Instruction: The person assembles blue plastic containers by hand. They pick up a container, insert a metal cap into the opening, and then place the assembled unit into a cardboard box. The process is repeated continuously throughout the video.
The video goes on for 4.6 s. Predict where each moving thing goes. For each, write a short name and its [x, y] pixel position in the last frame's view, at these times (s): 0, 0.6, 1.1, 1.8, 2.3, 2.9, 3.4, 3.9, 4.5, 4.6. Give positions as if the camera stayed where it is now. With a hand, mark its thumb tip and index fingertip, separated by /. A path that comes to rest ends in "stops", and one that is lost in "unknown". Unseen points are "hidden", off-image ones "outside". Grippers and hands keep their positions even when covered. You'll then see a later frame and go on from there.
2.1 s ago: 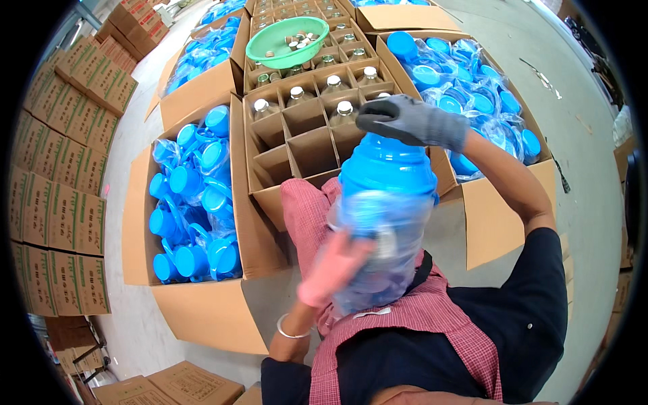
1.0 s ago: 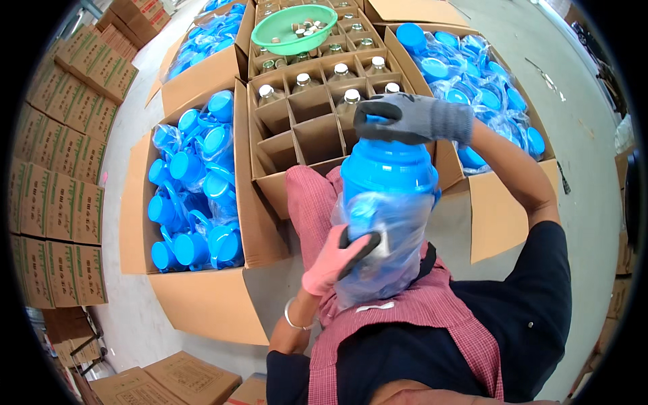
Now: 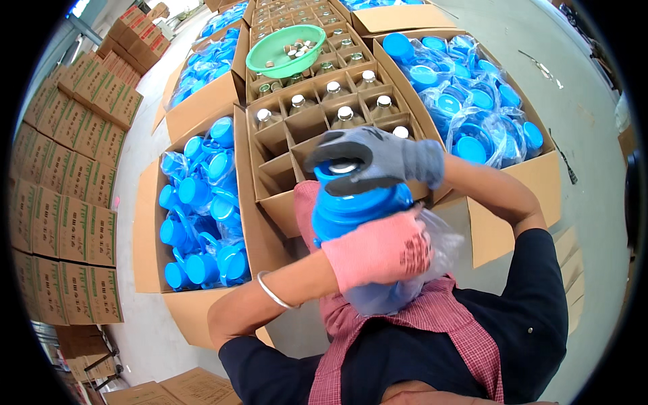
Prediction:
blue thermos in clear plastic bag: [369, 228] [362, 205] [379, 197] [202, 204] [183, 181] [205, 232] stops
blue thermos body with handles: [188, 240] [188, 240] [188, 240] [188, 240] [188, 240] [188, 240] [188, 240] [185, 239] [163, 237] [156, 238]
blue thermos cup lid: [173, 232] [173, 232] [173, 232] [173, 232] [173, 232] [173, 232] [173, 232] [174, 231] [124, 244] [116, 248]
left hand: [409, 253]/[410, 247] [291, 213]/[293, 205] [304, 227]/[297, 218] [231, 227]/[233, 210] [168, 195]/[177, 175] [202, 239]/[205, 229] [199, 263]/[192, 262] [193, 206]/[174, 213] [129, 238]/[130, 240] [120, 244]/[121, 246]
right hand: [334, 188]/[318, 159] [423, 186]/[402, 181] [417, 137]/[401, 126] [253, 232]/[210, 184] [168, 150]/[176, 133] [186, 213]/[174, 200] [229, 241]/[209, 225] [230, 237]/[210, 223] [226, 236]/[206, 221] [214, 232]/[198, 211]

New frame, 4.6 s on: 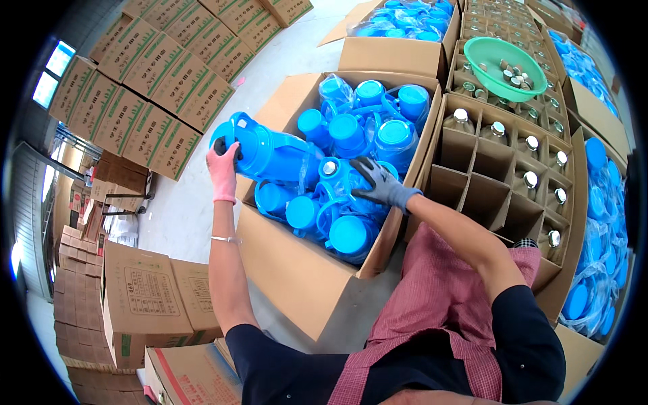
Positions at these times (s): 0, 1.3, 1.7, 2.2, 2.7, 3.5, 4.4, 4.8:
blue thermos body with handles: [285, 160] [471, 325] [480, 309] [479, 304] [477, 304] [479, 306] [471, 301] [466, 293]
blue thermos cup lid: [226, 139] [491, 222] [418, 141] [328, 157] [332, 159] [331, 168] stops
blue thermos shoulder collar: [251, 148] [487, 267] [501, 245] [498, 240] [495, 239] [498, 240] [492, 234] [491, 218]
clear plastic bag: [308, 168] [276, 189] stops
left hand: [237, 142]/[236, 143] [476, 147]/[492, 168] [383, 154]/[367, 133] [322, 174]/[306, 160] [341, 168]/[322, 156] [463, 201]/[471, 192] [472, 200]/[475, 188] [493, 206]/[483, 177]
right hand: [352, 195]/[348, 163] [505, 243]/[518, 197] [523, 185]/[514, 157] [507, 225]/[505, 206] [505, 222]/[504, 203] [518, 224]/[527, 192] [506, 223]/[508, 185] [502, 217]/[497, 184]

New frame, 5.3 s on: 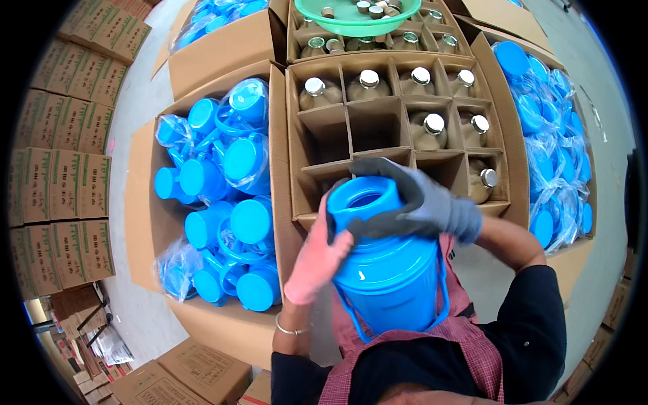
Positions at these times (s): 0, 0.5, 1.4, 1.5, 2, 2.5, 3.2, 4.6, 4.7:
blue thermos body with handles: [393, 296] [393, 296] [388, 272] stops
blue thermos shoulder collar: [377, 229] [375, 224] [317, 154] [318, 152] [305, 174] [301, 190] [315, 155] [463, 116] [456, 106]
silver glass vacuum liner with stopper: [318, 95] [318, 95] [318, 95] [318, 95] [315, 97] [354, 37] [454, 120] [425, 98] [418, 88]
left hand: [344, 233]/[326, 190] [369, 248]/[329, 175] [333, 183]/[288, 135] [332, 180]/[309, 147] [323, 198]/[303, 183] [314, 216]/[290, 208] [285, 210]/[262, 179] [468, 165]/[434, 37] [463, 156]/[430, 34]
right hand: [379, 225]/[366, 175] [387, 221]/[358, 174] [340, 135]/[313, 92] [324, 103]/[316, 76] [311, 98]/[304, 72] outside [443, 84]/[456, 23] [469, 111]/[450, 94] [463, 110]/[451, 94]

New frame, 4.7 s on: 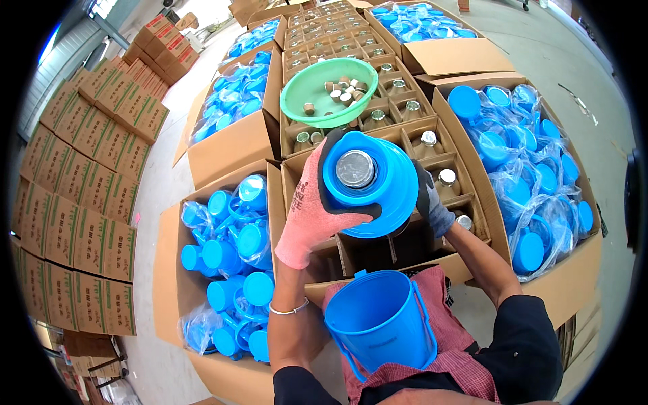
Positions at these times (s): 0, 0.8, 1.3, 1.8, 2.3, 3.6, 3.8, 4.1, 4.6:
blue thermos body with handles: [379, 322] [379, 322] [379, 322] [379, 322] [379, 322] [411, 348] [409, 345] [419, 336] [422, 352]
blue thermos shoulder collar: [368, 182] [372, 184] [369, 191] [231, 124] [334, 242] [413, 368] [435, 358] [451, 309] [465, 359]
silver glass vacuum liner with stopper: [357, 171] [361, 173] [354, 183] [304, 229] [355, 314] outside outside hidden hidden
left hand: [376, 217]/[338, 137] [373, 216]/[346, 141] [362, 218]/[332, 152] [179, 123]/[189, 95] [289, 229]/[312, 213] [358, 300]/[369, 291] [360, 320]/[370, 308] outside/[425, 368] [392, 393]/[412, 380]
right hand: [407, 175]/[400, 163] [394, 177]/[395, 154] [407, 159]/[383, 144] [295, 87]/[304, 150] [386, 231]/[369, 228] [420, 364]/[376, 313] [444, 351]/[423, 315] [452, 287]/[456, 251] [473, 349]/[453, 318]

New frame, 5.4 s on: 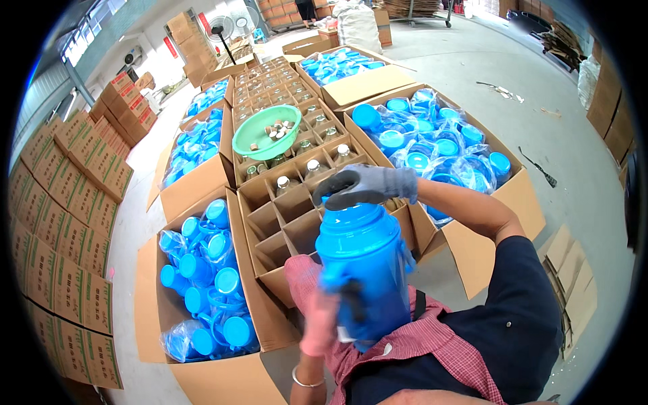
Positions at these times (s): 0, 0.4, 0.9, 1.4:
blue thermos body with handles: [370, 289] [368, 288] [368, 292] [363, 309]
blue thermos shoulder collar: [355, 225] [354, 229] [353, 233] [333, 258]
left hand: [327, 298]/[337, 289] [323, 300]/[348, 304] [351, 319]/[340, 292] [383, 300]/[391, 289]
right hand: [329, 215]/[320, 204] [329, 224]/[320, 210] [329, 225]/[321, 209] [308, 253]/[292, 240]

